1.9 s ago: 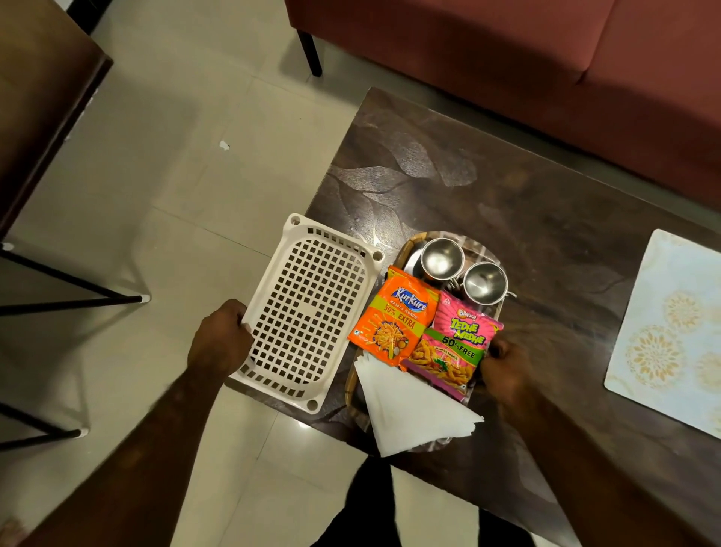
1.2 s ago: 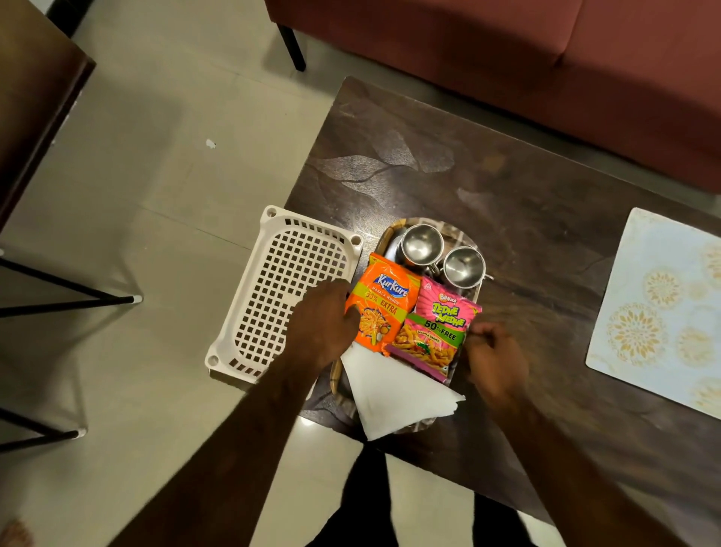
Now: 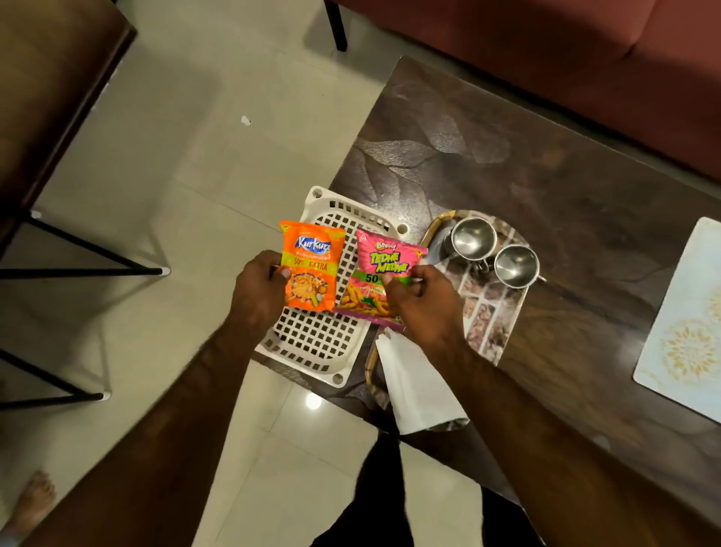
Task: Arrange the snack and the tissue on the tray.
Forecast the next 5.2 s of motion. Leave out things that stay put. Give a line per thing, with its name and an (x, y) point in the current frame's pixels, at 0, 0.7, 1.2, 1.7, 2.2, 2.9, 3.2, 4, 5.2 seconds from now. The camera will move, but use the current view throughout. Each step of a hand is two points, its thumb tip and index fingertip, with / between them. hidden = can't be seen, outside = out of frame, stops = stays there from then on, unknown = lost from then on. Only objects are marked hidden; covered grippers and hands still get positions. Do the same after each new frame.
orange Kurkure snack packet: (311, 266) (319, 253) stops
pink Tedhe Medhe snack packet: (380, 279) (376, 260) stops
white folded tissue: (415, 387) (418, 389) (426, 394) (341, 363) (309, 343) (339, 322) stops
left hand: (285, 268)/(287, 267) (398, 398)/(392, 397) (408, 380)/(388, 366) (318, 350)/(322, 338) (286, 334)/(276, 334) (461, 277)/(462, 246) (477, 262)/(469, 210) (470, 272)/(478, 204) (468, 261)/(483, 211)
right hand: (388, 271)/(399, 282) (423, 351)/(429, 349) (413, 376)/(417, 364) (374, 362)/(375, 333) (402, 365)/(393, 344) (490, 310)/(484, 294) (524, 287)/(530, 248) (494, 277)/(542, 239) (496, 272)/(536, 239)

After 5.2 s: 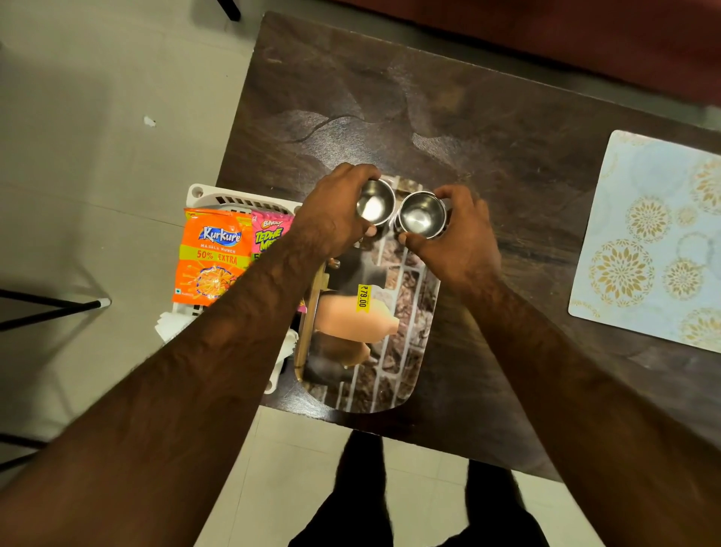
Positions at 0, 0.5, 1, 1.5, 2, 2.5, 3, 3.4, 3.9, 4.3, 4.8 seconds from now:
orange Kurkure snack packet: (214, 257) (214, 257) (214, 257) (214, 257) (214, 257) (230, 257) (222, 263) (258, 276) (341, 290) (342, 276) (339, 278)
pink Tedhe Medhe snack packet: (270, 235) (270, 235) (280, 261) (336, 281) (406, 312) (413, 301) (403, 298) (404, 295) (408, 299) (414, 300) (408, 295)
left hand: (371, 232)/(376, 174) (183, 218)/(184, 203) (261, 288)/(264, 277) (289, 289)/(288, 276) (240, 259)/(247, 246) (236, 253)/(193, 238) (224, 263)/(194, 252) (262, 278)/(239, 275) (340, 287)/(315, 283) (331, 278)/(316, 245) (318, 282)/(311, 249)
right hand: (402, 238)/(438, 193) (362, 274)/(353, 264) (268, 263)/(292, 259) (336, 282)/(351, 272) (403, 309)/(410, 303) (422, 284)/(448, 279) (416, 309)/(413, 281) (396, 312)/(380, 290) (426, 320)/(416, 301) (413, 338)/(426, 293) (401, 333)/(415, 291)

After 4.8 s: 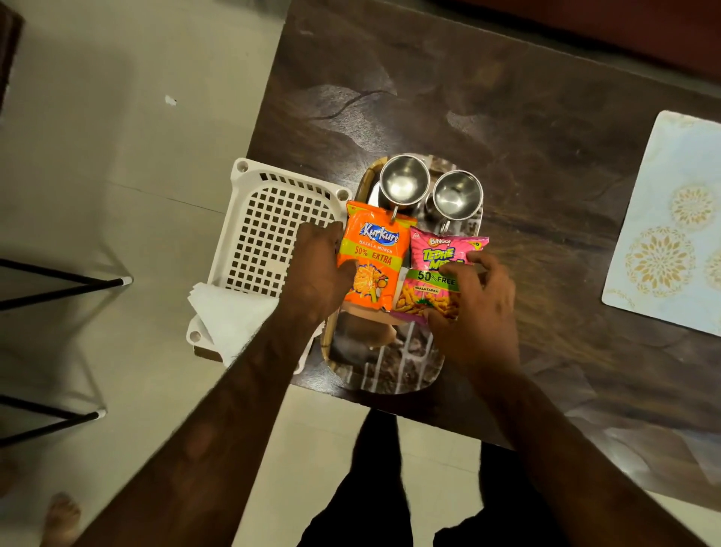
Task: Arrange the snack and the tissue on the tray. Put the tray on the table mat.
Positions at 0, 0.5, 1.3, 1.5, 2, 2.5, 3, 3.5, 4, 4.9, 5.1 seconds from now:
pink Tedhe Medhe snack packet: (439, 277) (425, 290) stops
white folded tissue: (232, 317) (247, 337) (249, 298) (285, 307) (351, 369) (387, 353) (382, 345) (390, 346) (382, 348) (390, 359) (390, 359)
left hand: (348, 261)/(341, 228) (256, 331)/(267, 292) (279, 294)/(289, 262) (314, 306)/(321, 276) (369, 365)/(379, 330) (300, 297)/(307, 295) (331, 330)/(339, 325) (359, 357)/(366, 348) (327, 319)/(332, 308) (320, 315)/(319, 283) (294, 318)/(295, 293)
right hand: (431, 316)/(445, 274) (400, 342)/(383, 320) (320, 337)/(323, 302) (330, 316)/(330, 288) (377, 371)/(384, 350) (394, 373)/(401, 357) (388, 361)/(397, 350) (403, 371)/(404, 391) (457, 324)/(453, 312) (475, 323)/(463, 309) (486, 332)/(477, 314)

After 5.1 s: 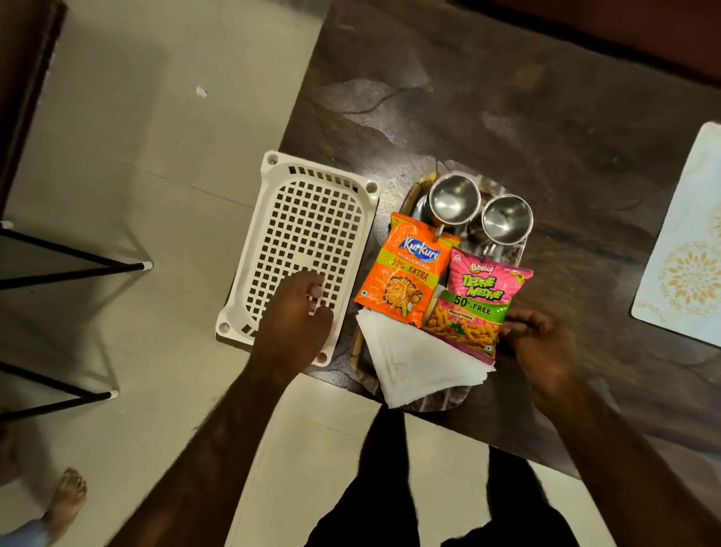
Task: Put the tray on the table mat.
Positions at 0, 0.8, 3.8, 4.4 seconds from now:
orange Kurkure snack packet: (407, 270) (407, 270) hidden outside
pink Tedhe Medhe snack packet: (479, 303) (479, 303) hidden outside
white folded tissue: (416, 360) (416, 360) hidden (598, 293)
white plastic basket: (302, 257) (312, 212) (397, 48) (397, 48)
oval printed serving tray: (439, 292) (439, 292) hidden outside
small steel cup: (454, 199) (454, 199) hidden outside
small steel cup: (507, 220) (507, 220) hidden outside
left hand: (319, 308)/(321, 284) (256, 263)/(245, 255) unknown
right hand: (510, 337)/(502, 318) (383, 188)/(382, 154) unknown

